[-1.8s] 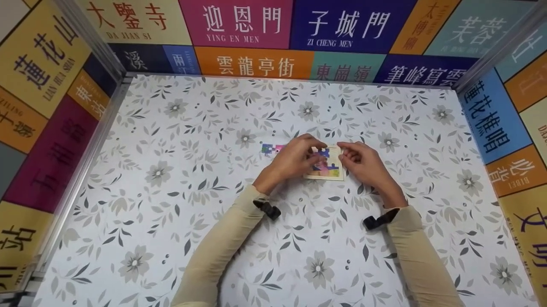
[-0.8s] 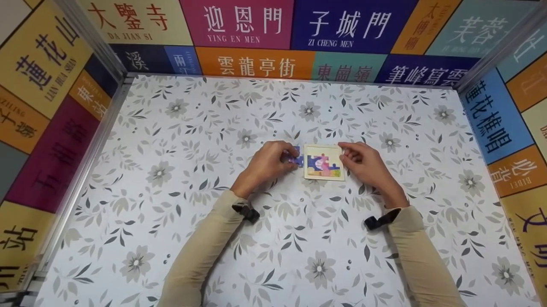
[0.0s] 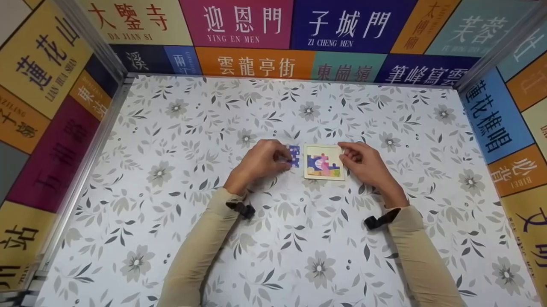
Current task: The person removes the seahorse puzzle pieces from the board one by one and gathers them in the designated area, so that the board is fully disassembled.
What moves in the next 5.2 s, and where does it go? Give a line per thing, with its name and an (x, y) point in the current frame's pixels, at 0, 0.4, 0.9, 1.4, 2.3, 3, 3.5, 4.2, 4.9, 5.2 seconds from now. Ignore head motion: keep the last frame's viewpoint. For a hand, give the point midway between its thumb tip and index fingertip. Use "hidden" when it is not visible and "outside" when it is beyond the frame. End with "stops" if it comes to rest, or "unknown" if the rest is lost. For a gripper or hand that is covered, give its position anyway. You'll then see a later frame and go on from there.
pink seahorse body puzzle piece: (324, 162) (324, 162) (324, 162) (324, 162) (324, 162) (323, 161) (323, 160) (322, 158) (294, 153) (286, 158)
left hand: (296, 160) (296, 159) (299, 160) (322, 160) (328, 158) (330, 153) (328, 154) (328, 150) (300, 145) (290, 149)

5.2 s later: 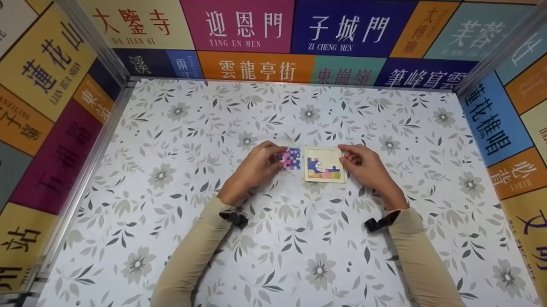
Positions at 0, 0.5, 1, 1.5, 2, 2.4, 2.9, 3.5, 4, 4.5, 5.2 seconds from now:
left hand: (290, 152) (286, 160) (284, 161) (286, 161) (309, 160) (320, 159) (320, 161) (320, 162) (321, 160) (322, 160) (319, 156)

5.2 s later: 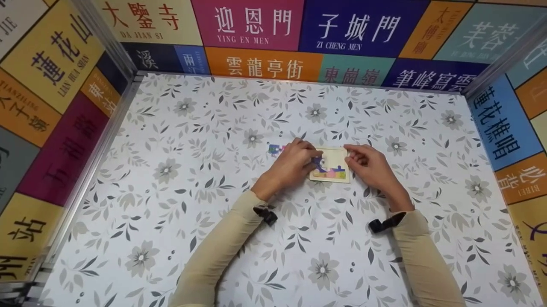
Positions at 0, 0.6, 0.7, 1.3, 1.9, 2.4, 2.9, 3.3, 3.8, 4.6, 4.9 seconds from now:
blue and white puzzle piece: (316, 159) (290, 153) (283, 153) (276, 160) stops
left hand: (324, 155) (299, 149) (293, 149) (278, 157) (277, 161) (281, 158) (304, 156) (329, 163) (347, 167) stops

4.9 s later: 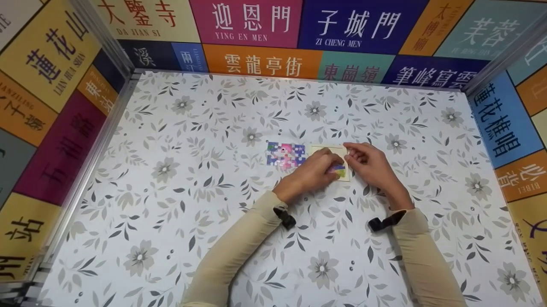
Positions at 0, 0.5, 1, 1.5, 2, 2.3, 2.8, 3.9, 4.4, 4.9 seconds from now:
green and blue corner puzzle piece: (340, 171) (341, 171) (339, 170) (340, 170) (338, 172) (332, 173) (313, 172) (299, 175) (300, 175) hidden
left hand: (345, 166) (348, 168) (345, 165) (345, 165) (344, 171) (340, 172) (319, 170) (304, 170) (304, 169) (323, 169)

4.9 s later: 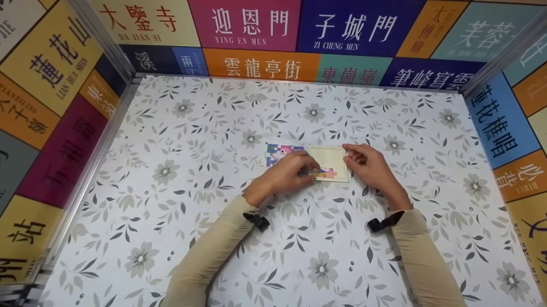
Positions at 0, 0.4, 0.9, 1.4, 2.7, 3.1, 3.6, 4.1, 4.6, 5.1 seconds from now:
pink seahorse tail puzzle piece: (329, 174) (329, 174) (329, 173) (329, 173) (313, 162) (297, 163) (285, 169) (285, 176) stops
left hand: (322, 170) (337, 168) (335, 168) (335, 169) (317, 157) (303, 158) (291, 164) (290, 173) stops

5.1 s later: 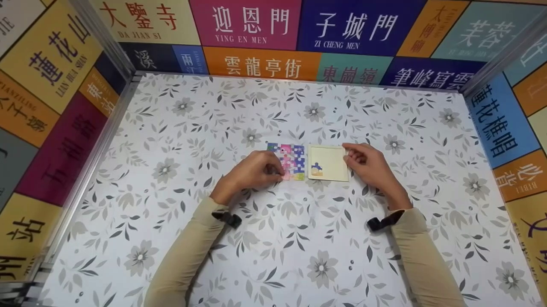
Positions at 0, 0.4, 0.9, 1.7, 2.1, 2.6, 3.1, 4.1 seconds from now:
blue and orange corner puzzle piece: (316, 170) (316, 170) (316, 170) (316, 170) (316, 169) (316, 168) (317, 168) (299, 160)
left hand: (288, 173) (289, 172) (303, 171) (323, 167) (322, 167) (323, 166) (324, 167) (306, 155)

